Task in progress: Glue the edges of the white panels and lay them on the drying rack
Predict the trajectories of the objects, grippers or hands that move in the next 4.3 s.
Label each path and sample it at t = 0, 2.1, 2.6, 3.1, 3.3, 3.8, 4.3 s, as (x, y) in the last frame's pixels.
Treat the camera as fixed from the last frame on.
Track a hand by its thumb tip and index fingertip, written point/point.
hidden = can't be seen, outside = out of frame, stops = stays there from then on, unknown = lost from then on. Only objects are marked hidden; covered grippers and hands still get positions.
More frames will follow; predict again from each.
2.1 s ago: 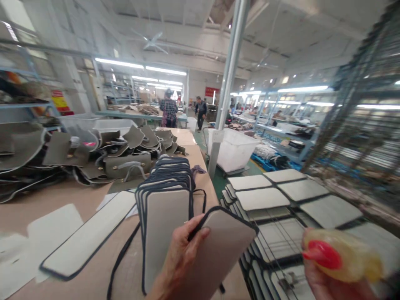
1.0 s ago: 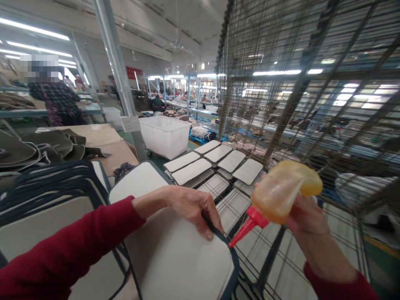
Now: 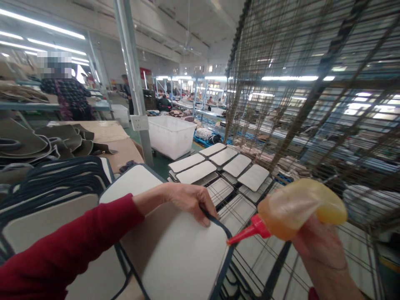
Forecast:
white panel with navy trim: (164, 240) (163, 237) (163, 232) (175, 232) (178, 230) (178, 229) (174, 231)
glue bottle with red nozzle: (295, 210) hidden hidden hidden (316, 228) (298, 217) (283, 212)
left hand: (214, 235)/(222, 237) (206, 201)/(212, 204) (204, 191)/(207, 194) (199, 181)/(202, 180) (199, 181)/(199, 179) (195, 180)/(193, 180) (191, 178)/(187, 180)

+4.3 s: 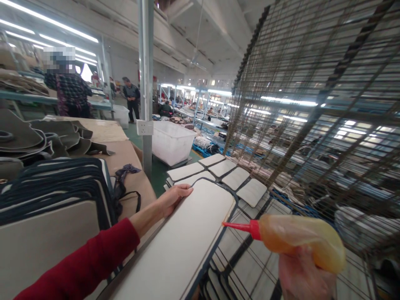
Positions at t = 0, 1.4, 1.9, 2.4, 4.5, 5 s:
white panel with navy trim: (176, 248) (176, 246) (177, 243) (182, 235) (189, 203) hidden
glue bottle with red nozzle: (295, 237) (275, 237) (274, 243) (275, 250) hidden (265, 246)
left hand: (196, 191)/(192, 192) (190, 187)/(188, 187) (188, 184)/(189, 183) (188, 180)/(189, 179) (169, 176)/(170, 174) unknown
right hand: (299, 238)/(308, 233) (279, 238)/(287, 230) (278, 245)/(285, 227) (281, 255)/(281, 232) unknown

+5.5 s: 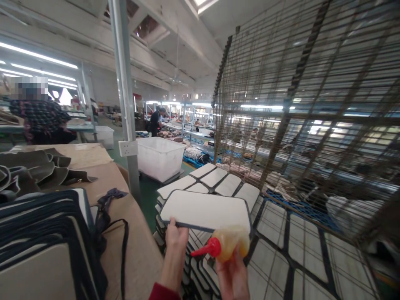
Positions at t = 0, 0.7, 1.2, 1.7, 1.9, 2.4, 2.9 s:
white panel with navy trim: hidden (221, 223) (204, 230) (195, 244) (195, 248) (195, 255) (191, 254)
glue bottle with red nozzle: (252, 255) (243, 252) (283, 276) (319, 227) (322, 229) (338, 252) (349, 268)

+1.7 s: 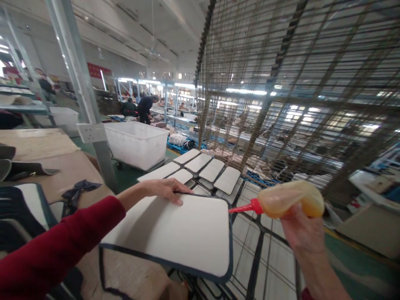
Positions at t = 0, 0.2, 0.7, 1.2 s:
white panel with navy trim: (172, 229) (172, 233) (172, 240) (167, 239)
glue bottle with red nozzle: (286, 201) (289, 202) (298, 220) (306, 232)
right hand: (291, 200)/(293, 188) (295, 203)/(296, 189) (306, 222)/(302, 205) (313, 235)/(305, 209)

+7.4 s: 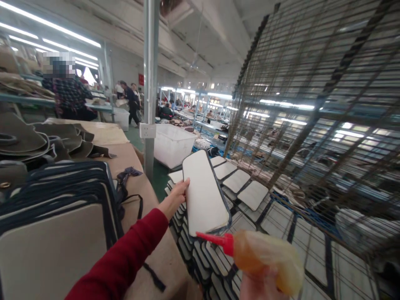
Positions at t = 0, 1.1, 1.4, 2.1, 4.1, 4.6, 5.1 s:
white panel with navy trim: (204, 192) (218, 213) (212, 206) (215, 204) hidden (212, 195) (214, 198)
glue bottle with red nozzle: hidden (332, 196) (315, 221) (311, 237) (320, 292) (319, 267) (318, 243)
left hand: (191, 180)/(191, 178) (212, 192)/(211, 182) (204, 184)/(203, 183) (206, 186)/(201, 184) unknown

